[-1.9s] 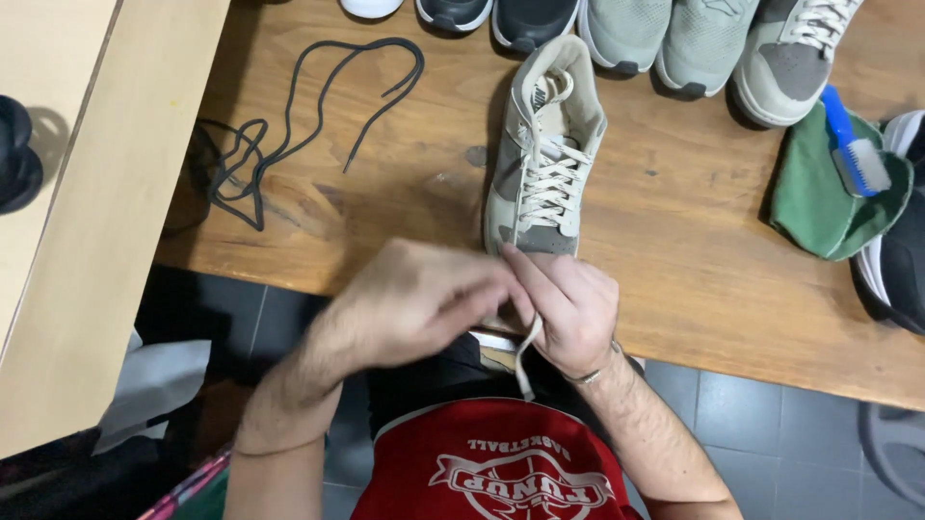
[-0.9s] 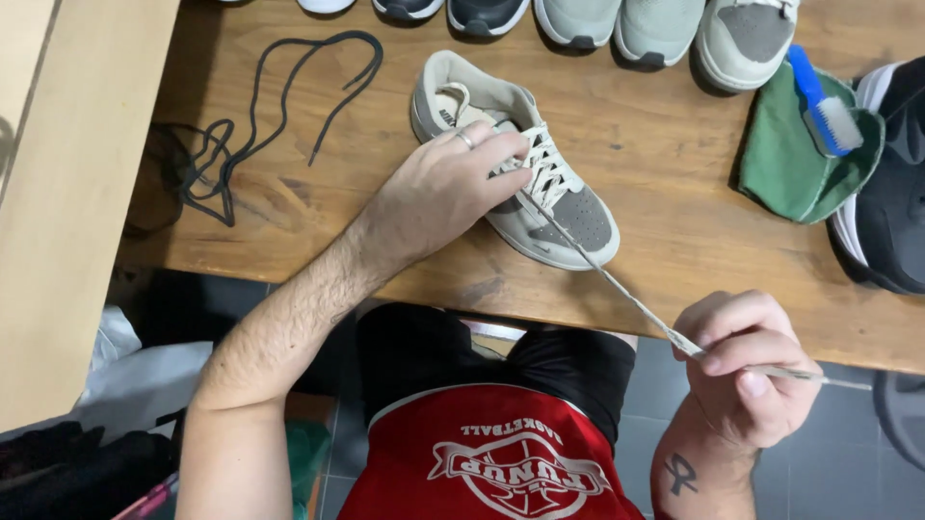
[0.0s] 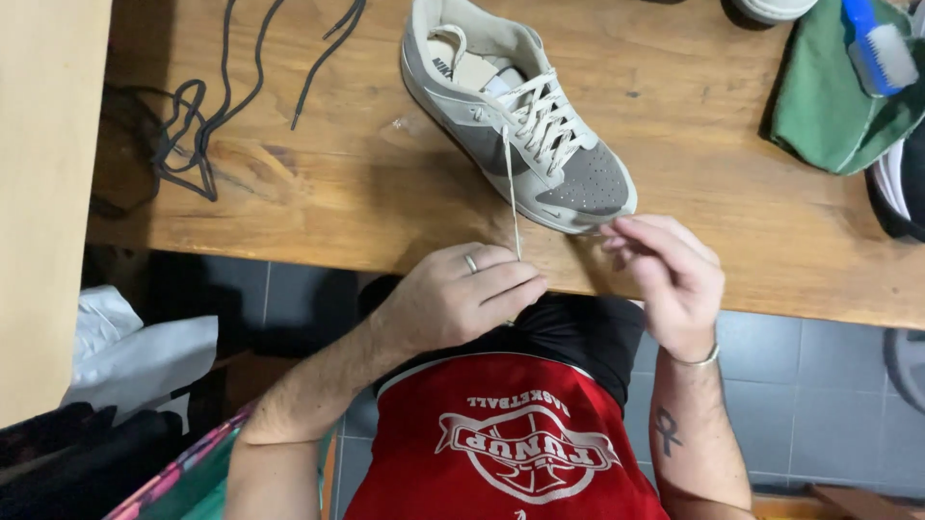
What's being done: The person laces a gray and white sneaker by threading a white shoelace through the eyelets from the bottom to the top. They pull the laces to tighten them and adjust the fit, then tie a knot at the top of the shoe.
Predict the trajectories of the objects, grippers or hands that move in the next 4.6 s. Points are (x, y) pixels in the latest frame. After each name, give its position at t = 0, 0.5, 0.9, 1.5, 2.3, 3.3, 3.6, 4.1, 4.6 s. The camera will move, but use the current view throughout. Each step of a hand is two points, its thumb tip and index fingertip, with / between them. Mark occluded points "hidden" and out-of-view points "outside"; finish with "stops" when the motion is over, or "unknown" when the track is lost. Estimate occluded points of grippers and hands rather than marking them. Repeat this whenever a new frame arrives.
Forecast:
gray and white sneaker: (517, 123) (517, 123) (517, 123) (529, 136) (541, 162) (521, 168) (528, 170) (572, 164) (569, 153)
white shoelace: (526, 142) (526, 158) (529, 141) (530, 149) (577, 139) (568, 92) (568, 92) (569, 96) (564, 107)
left hand: (538, 295)/(544, 285) (540, 282)/(550, 270) (519, 241)/(526, 235) (509, 64)/(548, 25) (518, 98)/(507, 119) (505, 101)/(503, 126) (498, 119)/(506, 142) (547, 162)/(540, 141) (548, 190)/(536, 163)
right hand: (634, 250)/(620, 222) (549, 301)/(548, 299) (634, 316)/(607, 306) (674, 321)/(669, 297) (596, 139)/(602, 131) (530, 125)/(536, 126) (528, 130)/(533, 141) (550, 149)/(568, 153) (556, 162)/(566, 167)

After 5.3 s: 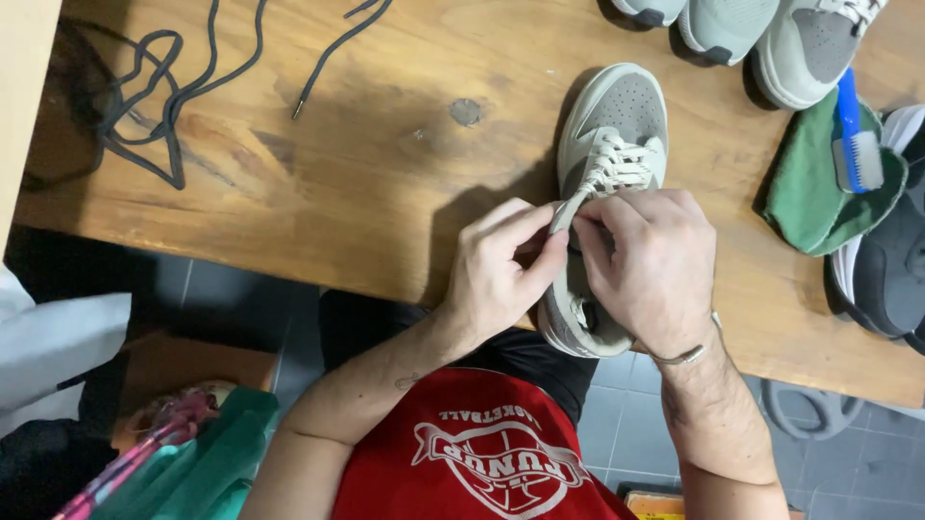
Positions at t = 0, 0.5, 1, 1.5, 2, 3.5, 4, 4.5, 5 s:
gray and white sneaker: (607, 188) (607, 200) (604, 204) (602, 205) (605, 212) (632, 209) (629, 210) (624, 210) (615, 208)
white shoelace: (616, 168) (624, 171) (620, 170) (621, 173) (624, 177) (634, 193) (633, 192) (638, 194) (651, 186)
left hand: (565, 230)/(567, 208) (589, 256)/(597, 220) (581, 220)/(582, 208) (580, 233)/(585, 224) (607, 278)/(580, 221) (604, 247)/(614, 217) (603, 246)/(610, 217) (603, 247)/(608, 211) (567, 208)/(547, 159)
right hand: (583, 220)/(586, 221) (599, 227)/(606, 235) (601, 225)/(604, 229) (607, 231)/(614, 228) (608, 233)/(615, 234) (727, 310)/(731, 313) (723, 306)/(729, 308) (729, 303)/(733, 307) (637, 237)/(643, 237)

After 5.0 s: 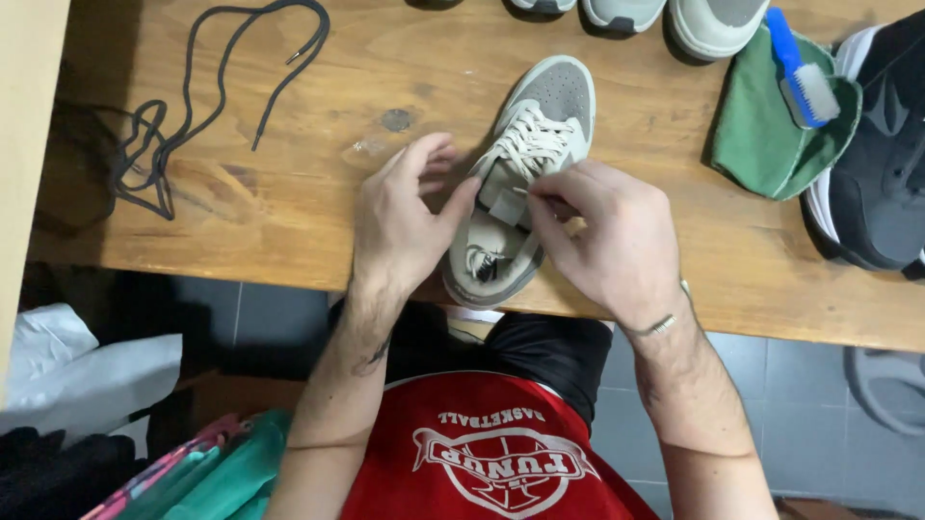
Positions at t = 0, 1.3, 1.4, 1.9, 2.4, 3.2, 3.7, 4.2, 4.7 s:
gray and white sneaker: (520, 176) (501, 166) (501, 166) (511, 171) (539, 183) (550, 188) (538, 180) (528, 178) (526, 178)
white shoelace: (532, 147) (525, 125) (525, 124) (529, 127) (547, 154) (548, 165) (545, 155) (484, 151) (433, 150)
left hand: (474, 183)/(449, 143) (448, 167)/(468, 143) (457, 174)/(473, 146) (476, 176)/(483, 160) (464, 185)/(474, 188) (280, 230)/(289, 225) (506, 201)/(500, 208) (386, 307)/(382, 308) (390, 293)/(377, 279)
right hand: (534, 196)/(536, 195) (485, 172)/(496, 173) (488, 174)/(504, 176) (500, 177)/(504, 180) (569, 199)/(580, 143) (585, 201)/(627, 150) (543, 232)/(558, 210) (515, 243)/(543, 226) (523, 210)/(545, 184)

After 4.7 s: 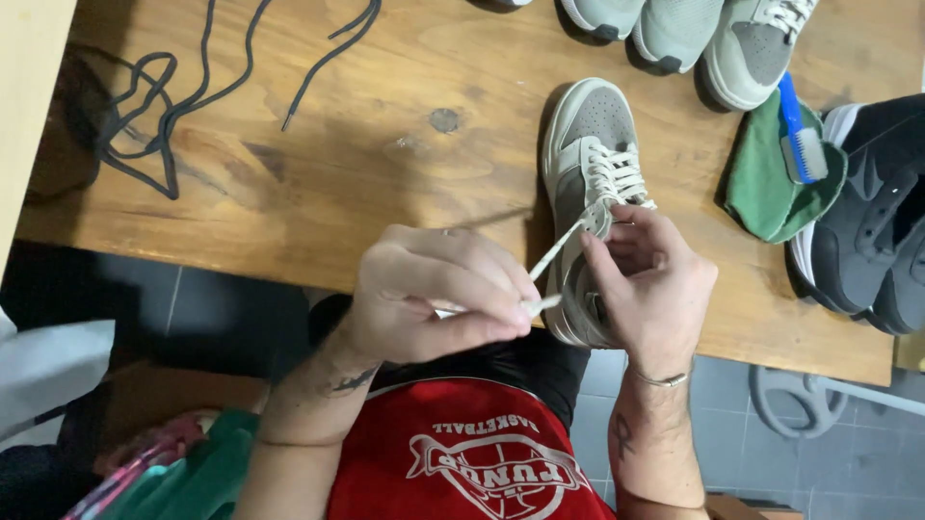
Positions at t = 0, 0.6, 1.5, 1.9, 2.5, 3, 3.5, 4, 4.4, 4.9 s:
gray and white sneaker: (593, 205) (595, 208) (600, 207) (602, 208) (603, 209) (612, 212) (620, 213) (614, 209) (616, 208) (666, 220)
white shoelace: (604, 188) (610, 187) (604, 189) (599, 183) (598, 189) (588, 192) (609, 187) (651, 219) stops
left hand: (526, 329)/(522, 315) (570, 217)/(581, 195) (578, 221)/(571, 218) (574, 217)/(576, 221) (569, 258)/(594, 212) (571, 253)/(596, 216) (595, 245)/(594, 254) (565, 294)/(571, 290) (581, 290)/(616, 276) (683, 141)/(734, 158)
right hand: (585, 235)/(612, 213) (585, 244)/(608, 225) (584, 245)/(600, 222) (593, 237)/(589, 220) (635, 261)/(633, 262) (735, 382)/(732, 392) (742, 332)/(739, 334) (624, 319)/(638, 295) (618, 343)/(627, 332) (747, 285)/(769, 257)

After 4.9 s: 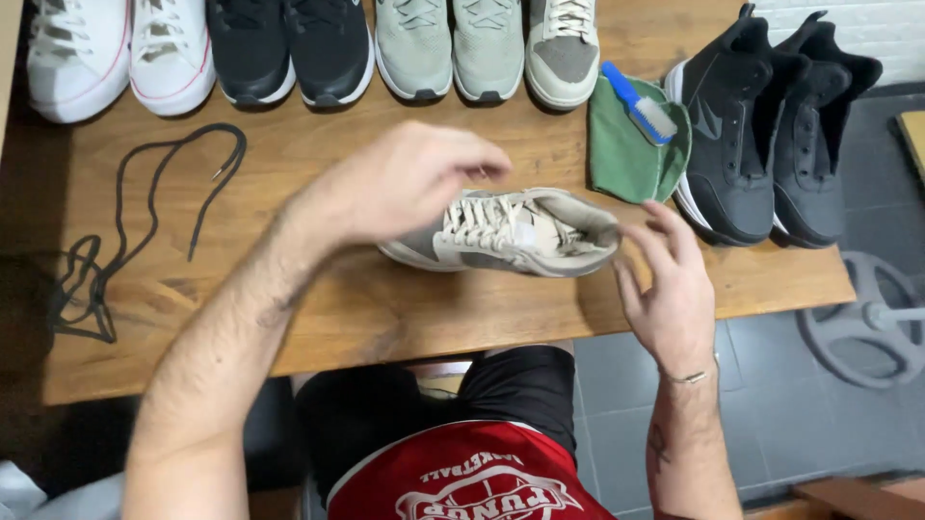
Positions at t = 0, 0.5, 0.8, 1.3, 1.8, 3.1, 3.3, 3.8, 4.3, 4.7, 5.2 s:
gray and white sneaker: (503, 231) (517, 233) (517, 242) (531, 224) (537, 223) (520, 221) (523, 224) (525, 229) (524, 240) (513, 241) (500, 235)
left hand: (458, 171)/(510, 168) (464, 305)/(466, 214) (488, 320)/(468, 234) (511, 308)/(480, 241) (539, 248)/(504, 183) (524, 163)/(536, 162) (527, 175)/(540, 174) (582, 199)/(570, 204) (584, 199)/(592, 195) (548, 204)/(541, 197) (551, 208)/(547, 202)
right hand: (620, 259)/(621, 229) (570, 226)/(570, 231) (532, 222)/(554, 218) (545, 208)/(555, 197) (581, 202)/(552, 186) (553, 173)/(554, 176) (558, 184)/(561, 182) (581, 205)/(590, 197) (575, 202)/(588, 196) (474, 294)/(576, 204) (468, 276)/(542, 202)

